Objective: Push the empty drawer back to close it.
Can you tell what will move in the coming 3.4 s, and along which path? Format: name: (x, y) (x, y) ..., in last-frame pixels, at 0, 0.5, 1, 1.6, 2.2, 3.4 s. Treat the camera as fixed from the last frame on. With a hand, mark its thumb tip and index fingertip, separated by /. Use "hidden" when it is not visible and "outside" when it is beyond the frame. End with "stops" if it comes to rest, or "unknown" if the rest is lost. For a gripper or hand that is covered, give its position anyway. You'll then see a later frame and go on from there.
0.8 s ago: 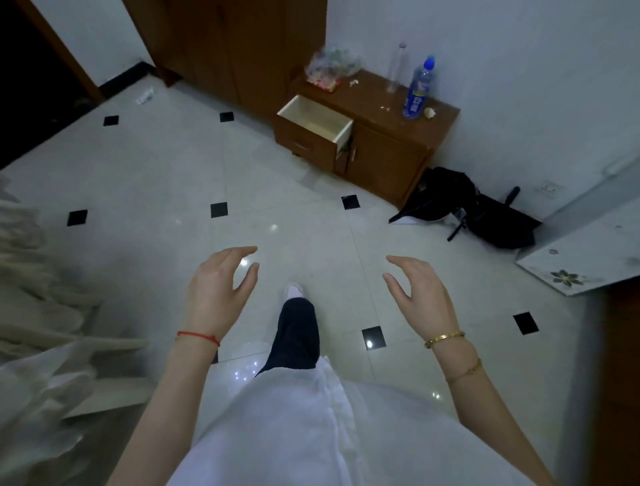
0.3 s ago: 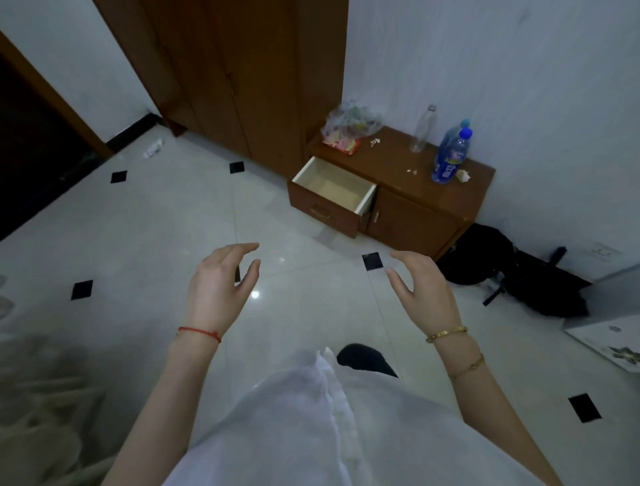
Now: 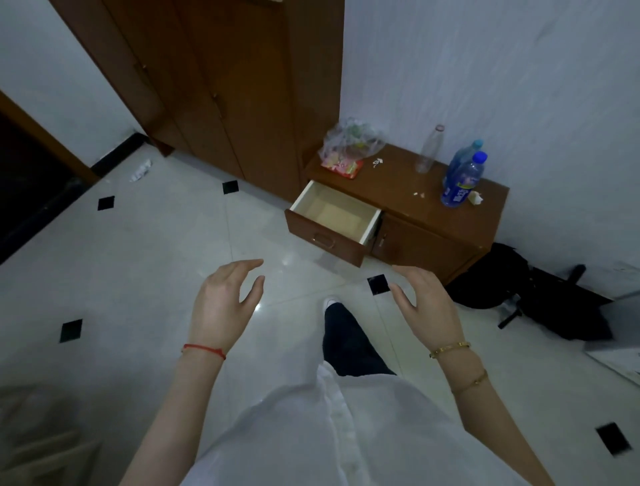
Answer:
brown wooden drawer with white interior: (333, 221) (333, 221) (333, 221) (333, 221) (332, 221) (345, 211)
left hand: (259, 278)/(258, 265) (279, 152)/(280, 145) (253, 135)/(259, 135) (280, 170)/(284, 169) (305, 225)/(308, 219) (324, 220)/(328, 214)
right hand: (394, 287)/(395, 272) (378, 173)/(382, 164) (339, 176)/(347, 171) (336, 207)/(343, 201) (334, 239)/(340, 234) (339, 226)/(340, 220)

